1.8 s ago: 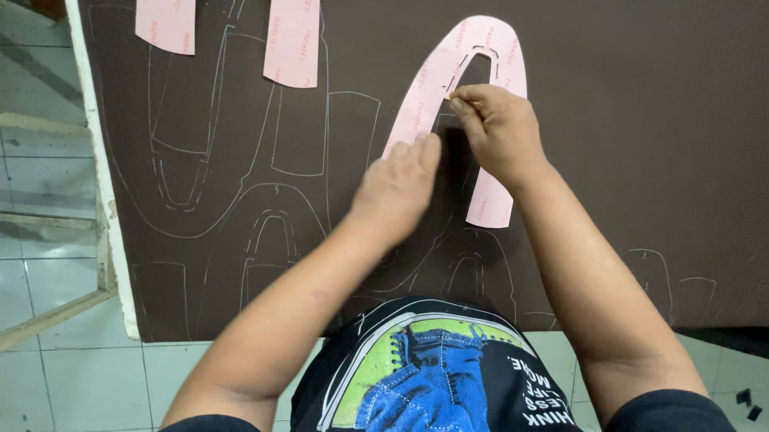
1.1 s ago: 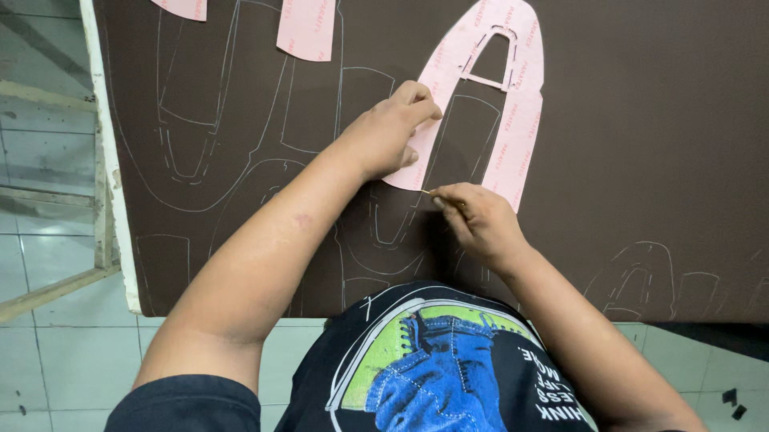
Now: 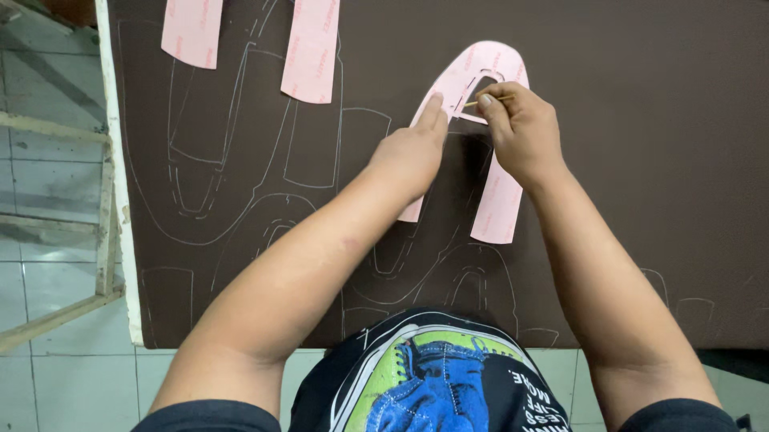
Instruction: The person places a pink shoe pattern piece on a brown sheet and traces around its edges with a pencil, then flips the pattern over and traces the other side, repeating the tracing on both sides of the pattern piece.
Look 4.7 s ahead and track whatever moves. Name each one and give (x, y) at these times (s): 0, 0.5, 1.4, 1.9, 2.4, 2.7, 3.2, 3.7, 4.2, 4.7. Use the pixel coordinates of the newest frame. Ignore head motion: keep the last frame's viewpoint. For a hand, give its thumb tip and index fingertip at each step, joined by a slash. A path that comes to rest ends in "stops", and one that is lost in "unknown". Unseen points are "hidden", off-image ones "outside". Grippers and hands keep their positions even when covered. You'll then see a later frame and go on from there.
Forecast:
thin yellow pencil: (483, 102) (471, 100) (495, 70) (499, 69) (521, 79) (510, 90) (509, 110) (519, 125) (484, 110) (463, 109)
left hand: (424, 151)/(436, 116) (436, 140)/(441, 124) (442, 143)/(471, 118) (448, 146)/(489, 132) (445, 152)/(490, 129) (441, 154)/(489, 132) (444, 151)/(490, 132) (436, 147)/(466, 118) (426, 138)/(434, 131) (423, 141)/(437, 127)
right hand: (485, 97)/(481, 97) (468, 95)/(470, 96) (503, 55)/(501, 57) (502, 56)/(505, 58) (519, 74)/(518, 77) (514, 87)/(517, 86) (510, 109)/(514, 108) (517, 120)/(520, 122) (483, 110)/(478, 106) (466, 103)/(469, 100)

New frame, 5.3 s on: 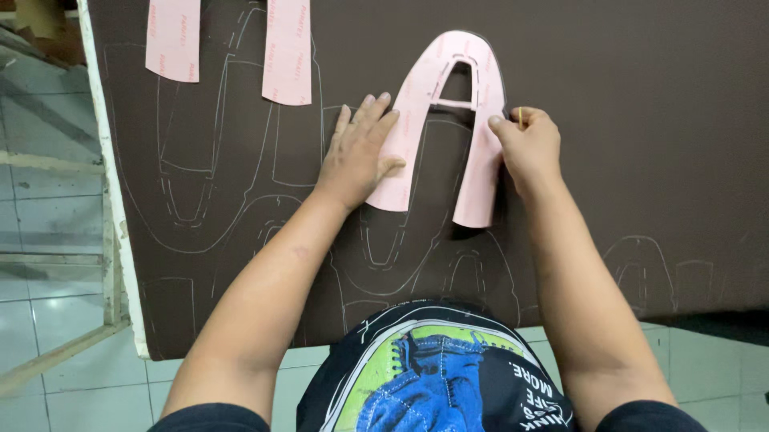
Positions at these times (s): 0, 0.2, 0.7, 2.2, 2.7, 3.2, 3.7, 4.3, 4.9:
pink U-shaped shoe pattern: (452, 106) (454, 113) (439, 146) (538, 226) stops
thin yellow pencil: (520, 118) (519, 129) (503, 195) (587, 199) (586, 197) (587, 193) (589, 195) stops
left hand: (405, 161)/(397, 108) (405, 155)/(401, 106) (397, 167)/(355, 121) (468, 229)/(467, 186) (455, 218)/(467, 188) (455, 217)/(468, 188) (467, 228)/(468, 190) (466, 227)/(468, 192) (471, 231)/(466, 191)
right hand: (496, 117)/(512, 112) (489, 131)/(499, 129) (478, 205)/(482, 183) (566, 208)/(573, 201) stops

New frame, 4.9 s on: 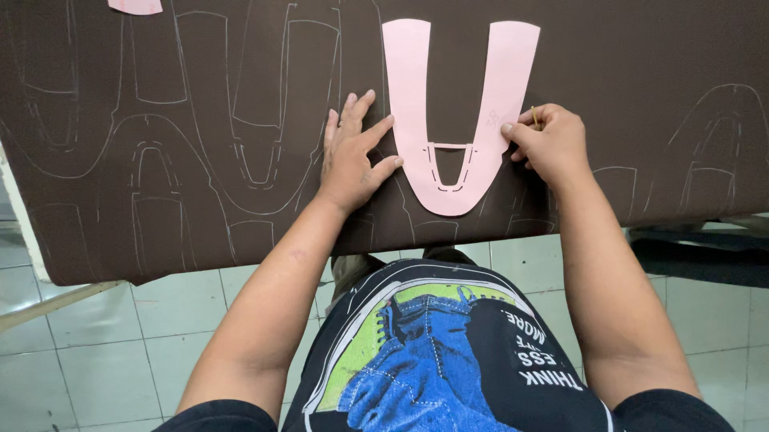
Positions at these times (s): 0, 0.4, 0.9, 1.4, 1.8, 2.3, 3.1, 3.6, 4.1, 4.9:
thin yellow pencil: (535, 118) (535, 118) (533, 119) (531, 123) (444, 97) (408, 137) (538, 105) (518, 106) (533, 101) (543, 105)
left hand: (400, 163)/(392, 120) (401, 163)/(394, 121) (402, 162)/(409, 133) (416, 186)/(410, 135) (427, 181)/(410, 131) (444, 176)/(428, 156) (426, 179)/(427, 140) (301, 191)/(277, 165) (410, 178)/(390, 134) (432, 210)/(413, 156)
right hand: (506, 127)/(517, 125) (507, 128)/(519, 127) (506, 129)/(519, 127) (503, 132)/(521, 131) (450, 102)/(447, 102) (402, 134)/(407, 130) (517, 132)/(533, 92) (502, 135)/(511, 91) (514, 127)/(524, 84) (515, 135)/(529, 90)

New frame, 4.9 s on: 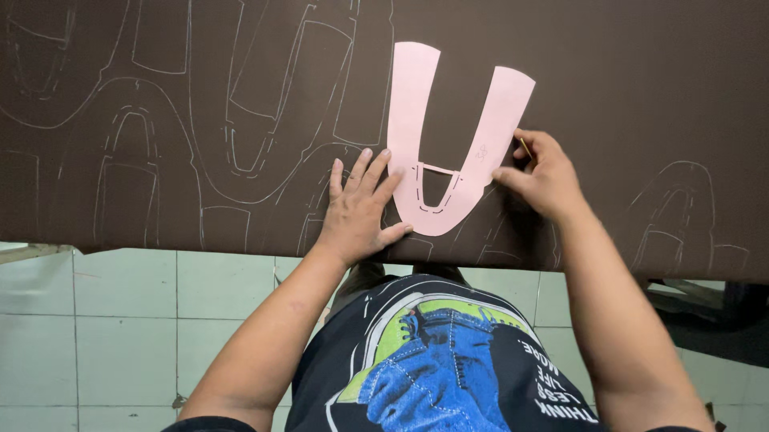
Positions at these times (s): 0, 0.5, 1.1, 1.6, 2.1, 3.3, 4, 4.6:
thin yellow pencil: (526, 149) (547, 96) (547, 97) (544, 100) (461, 98) (419, 40) (447, 87) (448, 167)
left hand: (409, 228)/(400, 173) (418, 241)/(428, 207) (420, 238)/(428, 206) (417, 238)/(425, 207) (417, 222)/(411, 176) (417, 174)/(426, 124) (413, 195)/(419, 121) (415, 196)/(416, 115)
right hand: (497, 172)/(516, 134) (509, 122)/(534, 72) (510, 121)/(532, 73) (506, 120)/(529, 73) (462, 102)/(458, 100) (405, 29)/(409, 25) (446, 84)/(448, 81) (445, 169)/(445, 165)

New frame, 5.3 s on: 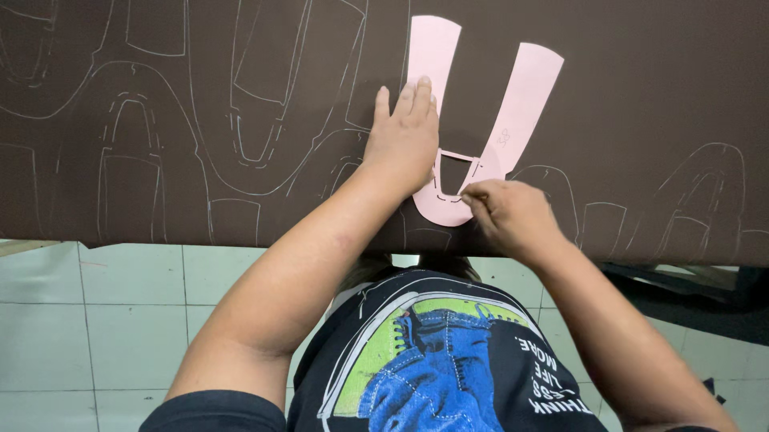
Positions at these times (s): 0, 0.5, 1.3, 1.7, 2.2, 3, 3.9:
thin yellow pencil: (469, 196) (498, 154) (518, 70) (528, 42) (579, 55) (523, 165) (433, 224)
left hand: (425, 163)/(430, 93) (419, 145)/(427, 96) (435, 160)/(483, 123) (442, 165)/(488, 123) (436, 177)/(489, 124) (433, 180)/(486, 121) (420, 163)/(442, 99)
right hand: (469, 201)/(467, 196) (493, 156)/(496, 152) (524, 56)/(525, 57) (531, 21)/(531, 24) (574, 45)/(572, 52) (522, 165)/(524, 162) (437, 238)/(433, 229)

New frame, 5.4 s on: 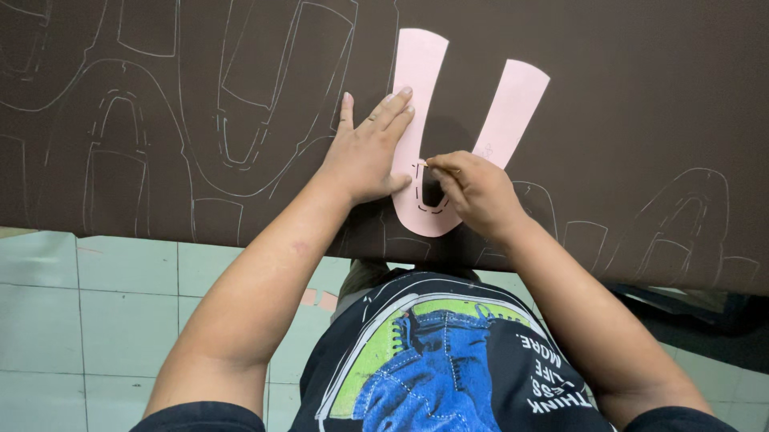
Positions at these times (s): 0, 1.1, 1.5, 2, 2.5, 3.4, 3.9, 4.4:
thin yellow pencil: (435, 167) (434, 214) (457, 213) (467, 205) (474, 186) (478, 179) (425, 172) (527, 162)
left hand: (404, 183)/(408, 110) (419, 195)/(414, 113) (419, 195)/(415, 113) (420, 204)/(412, 111) (419, 204)/(412, 112) (418, 206)/(409, 112) (420, 202)/(409, 109) (419, 173)/(385, 139)
right hand: (438, 177)/(431, 162) (443, 228)/(436, 217) (460, 220)/(455, 212) (466, 209)/(464, 202) (474, 190)/(476, 184) (480, 185)/(480, 179) (429, 182)/(425, 171) (519, 170)/(507, 161)

